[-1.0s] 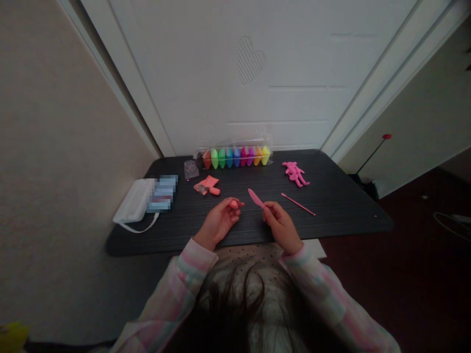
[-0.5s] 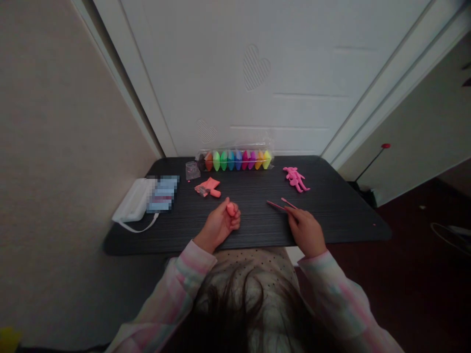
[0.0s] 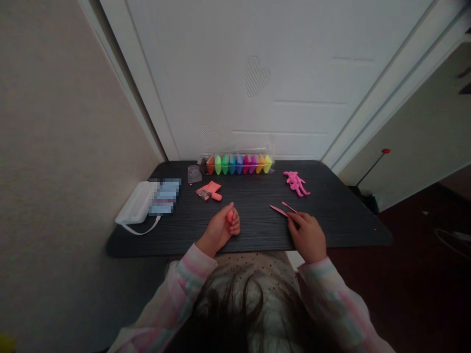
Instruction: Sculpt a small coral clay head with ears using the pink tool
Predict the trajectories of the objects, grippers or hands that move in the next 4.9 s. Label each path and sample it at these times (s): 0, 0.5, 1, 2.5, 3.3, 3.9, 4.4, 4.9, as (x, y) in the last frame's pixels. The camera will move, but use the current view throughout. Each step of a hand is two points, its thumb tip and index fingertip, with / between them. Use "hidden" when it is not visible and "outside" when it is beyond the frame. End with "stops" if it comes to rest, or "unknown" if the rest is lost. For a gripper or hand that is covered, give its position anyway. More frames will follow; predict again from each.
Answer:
coral clay lump: (230, 216) (233, 218) (235, 217) (241, 219) (236, 214) (240, 217) (243, 223) (242, 220)
pink plastic clay knife: (284, 214) (287, 214) (295, 216) stops
thin pink sculpting stick: (294, 210) (294, 210) (294, 210) (294, 210) (294, 210) (301, 211) (305, 212) (305, 212)
left hand: (234, 204)/(232, 219) (236, 204)/(234, 222) (230, 201)/(234, 224) (240, 213)/(242, 222) (233, 209)/(238, 209) (239, 214)/(242, 209) (242, 220)/(245, 221) (239, 218)/(245, 218)
right hand: (290, 220)/(287, 215) (291, 220)/(288, 215) (247, 226)/(248, 207) (240, 229)/(237, 211) (256, 218)/(251, 209) (287, 218)/(286, 205) (243, 234)/(242, 211) (241, 231)/(241, 213)

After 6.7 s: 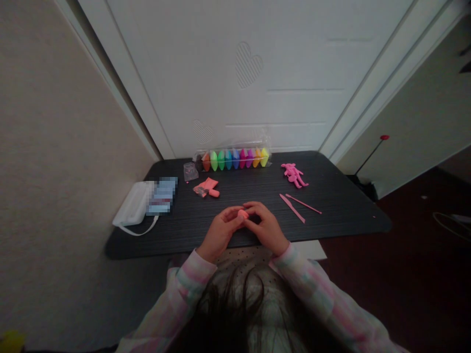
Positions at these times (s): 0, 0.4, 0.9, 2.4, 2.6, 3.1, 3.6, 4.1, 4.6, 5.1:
left hand: (243, 216)/(245, 211) (242, 216)/(243, 213) (240, 214)/(236, 216) (241, 217)/(243, 210) (239, 215)/(240, 210) (237, 211)/(238, 211) (244, 214)/(244, 214) (242, 211)/(244, 224) (231, 208)/(235, 215) (237, 211)/(240, 212)
right hand: (243, 220)/(243, 218) (240, 225)/(238, 210) (239, 224)/(239, 209) (250, 205)/(251, 204) (251, 205)/(250, 201) (243, 210)/(246, 205) (246, 208)/(249, 203) (244, 210)/(241, 209) (254, 203)/(251, 204) (245, 209)/(242, 208)

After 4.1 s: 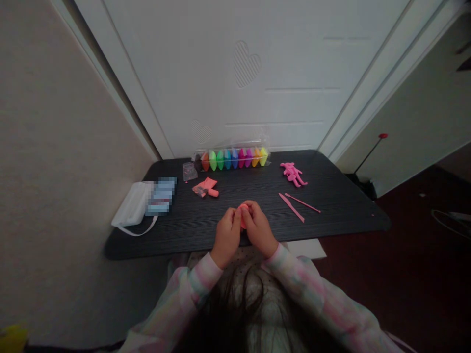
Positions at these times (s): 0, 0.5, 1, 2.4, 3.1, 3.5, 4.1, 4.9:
coral clay lump: (244, 215) (243, 210) (238, 214) (242, 207) (232, 207) (229, 207) (226, 212) (217, 228)
left hand: (241, 211)/(242, 223) (229, 208)/(234, 214) (236, 211)/(238, 212) (236, 212)/(239, 206) (231, 210)/(233, 201) (231, 209)/(232, 204) (229, 214)/(229, 203) (217, 206)/(214, 224)
right hand: (243, 209)/(240, 208) (253, 203)/(250, 204) (244, 208)/(241, 208) (248, 207)/(247, 199) (239, 215)/(234, 207) (240, 218)/(229, 213) (249, 210)/(244, 209) (249, 211)/(244, 210)

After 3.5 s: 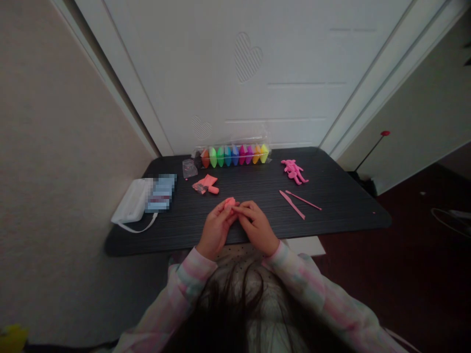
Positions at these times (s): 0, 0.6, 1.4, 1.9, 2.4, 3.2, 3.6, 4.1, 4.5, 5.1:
coral clay lump: (230, 204) (226, 209) (217, 225) (221, 221) (216, 223) (223, 208) (227, 206) (213, 218) (219, 217) (214, 219)
left hand: (232, 207)/(233, 201) (230, 211)/(229, 200) (218, 203)/(215, 221) (225, 207)/(223, 198) (212, 201)/(220, 211) (227, 210)/(224, 201) (228, 206)/(228, 199) (209, 200)/(216, 220) (223, 205)/(219, 219) (213, 201)/(218, 217)
right hand: (241, 215)/(229, 210) (250, 208)/(245, 206) stops

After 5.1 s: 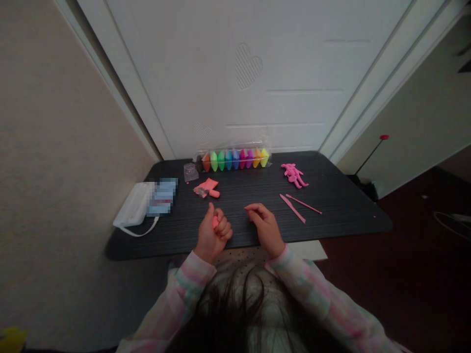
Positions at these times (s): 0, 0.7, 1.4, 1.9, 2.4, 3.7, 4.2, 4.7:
coral clay lump: (215, 223) (219, 226) (218, 221) (224, 220) (216, 223) (224, 215) stops
left hand: (214, 205)/(219, 221) (220, 206)/(226, 214) (218, 206)/(223, 220) (225, 206)/(228, 216) (215, 204)/(216, 227) (231, 216)/(228, 206) (228, 209)/(234, 210) (232, 213)/(234, 208)

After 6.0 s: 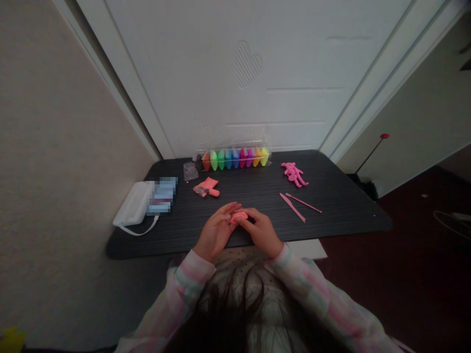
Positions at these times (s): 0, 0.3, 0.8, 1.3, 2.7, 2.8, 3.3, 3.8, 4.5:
left hand: (231, 216)/(236, 204) (240, 217)/(244, 209) (236, 214)/(240, 213) (239, 214)/(242, 209) (236, 216)/(232, 205) (235, 215)/(232, 205) (241, 216)/(242, 210) (235, 210)/(235, 209) (241, 211)/(240, 205)
right hand: (237, 220)/(233, 216) (242, 214)/(238, 215) (246, 213)/(245, 211) (245, 215)/(243, 210) (235, 227)/(233, 213) (235, 225)/(235, 213) (240, 216)/(237, 217) (246, 208)/(242, 211) (241, 213)/(240, 218)

